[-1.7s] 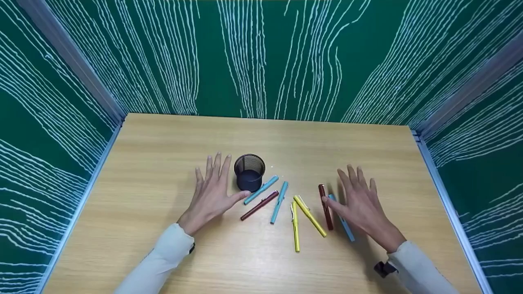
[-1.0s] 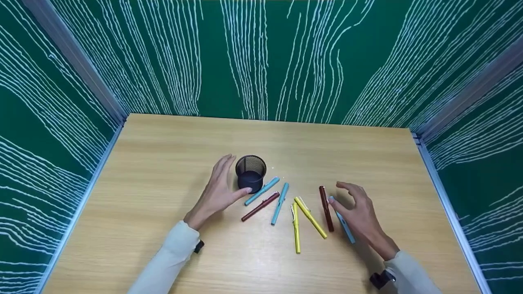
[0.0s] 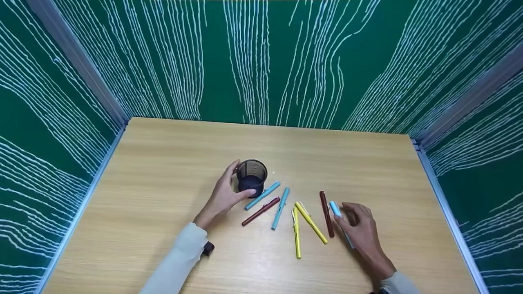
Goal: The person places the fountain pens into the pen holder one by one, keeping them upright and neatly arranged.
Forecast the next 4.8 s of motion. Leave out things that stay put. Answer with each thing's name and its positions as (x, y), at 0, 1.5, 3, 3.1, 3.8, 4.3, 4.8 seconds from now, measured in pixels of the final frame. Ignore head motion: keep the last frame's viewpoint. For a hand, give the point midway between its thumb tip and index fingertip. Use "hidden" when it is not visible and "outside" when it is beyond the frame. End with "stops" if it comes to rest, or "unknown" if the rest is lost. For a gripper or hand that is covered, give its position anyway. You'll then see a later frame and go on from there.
light blue fountain pen: (342, 225) (350, 215) (316, 182) (315, 180) (306, 171) (296, 168) (283, 165)
right hand: (348, 208) (355, 202) (323, 172) (321, 171) (314, 163) (304, 159) (292, 157)

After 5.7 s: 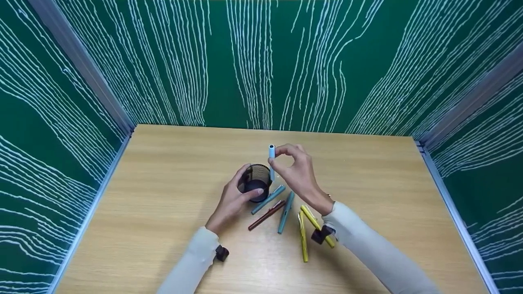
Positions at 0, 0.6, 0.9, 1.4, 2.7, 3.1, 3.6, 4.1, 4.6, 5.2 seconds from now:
light blue fountain pen: (272, 163) (262, 168) (260, 171) (259, 174) (254, 183) stops
right hand: (281, 156) (271, 161) (268, 164) (268, 168) (315, 173) (328, 184) (339, 199) (342, 208) stops

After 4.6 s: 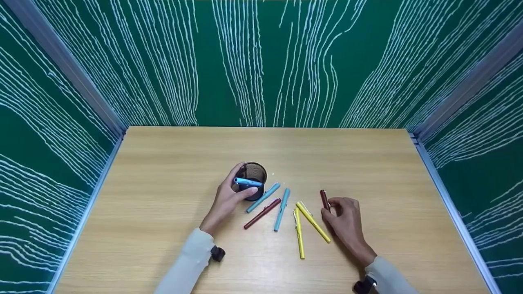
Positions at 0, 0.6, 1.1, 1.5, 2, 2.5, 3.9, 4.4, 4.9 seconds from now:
dark red fountain pen: (328, 212) (329, 207) (329, 200) (326, 192) (317, 183) (309, 177) (277, 165) (266, 163) (260, 168)
right hand: (336, 205) (336, 204) (336, 197) (334, 188) (326, 179) (318, 172) (287, 161) (276, 160) (270, 164)

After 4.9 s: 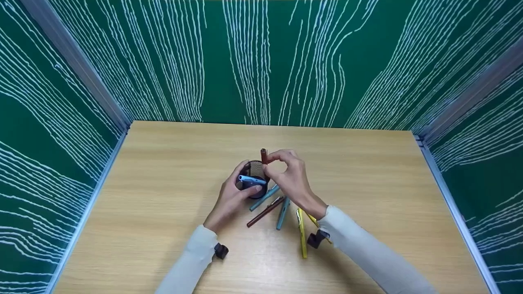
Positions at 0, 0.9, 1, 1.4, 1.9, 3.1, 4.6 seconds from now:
dark red fountain pen: (266, 165) (263, 176) (263, 176) (267, 175) (253, 172) stops
right hand: (275, 162) (272, 176) (272, 175) (278, 173) (281, 173) (322, 197) (319, 216)

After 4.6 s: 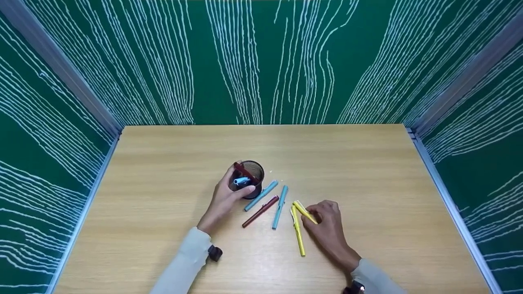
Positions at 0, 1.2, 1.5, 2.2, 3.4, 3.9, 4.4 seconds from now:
yellow fountain pen: (311, 218) (311, 195) (306, 186) (294, 179) (272, 169) (260, 163) (251, 174)
right hand: (315, 213) (317, 191) (312, 183) (301, 176) (279, 165) (268, 160) (258, 170)

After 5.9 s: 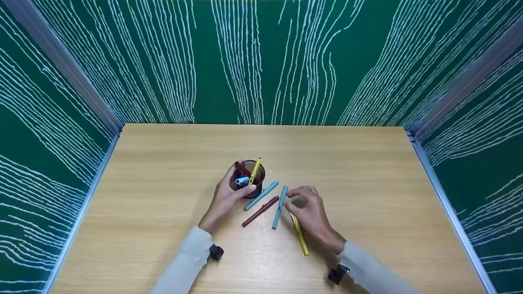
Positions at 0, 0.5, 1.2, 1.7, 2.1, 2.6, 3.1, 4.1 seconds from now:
yellow fountain pen: (299, 231) (299, 231) (299, 231) (299, 227) (305, 221) (312, 207) (308, 190) (289, 169)
right hand: (295, 197) (304, 208) (304, 218) (304, 219) (307, 216) (315, 202) (313, 186) (295, 166)

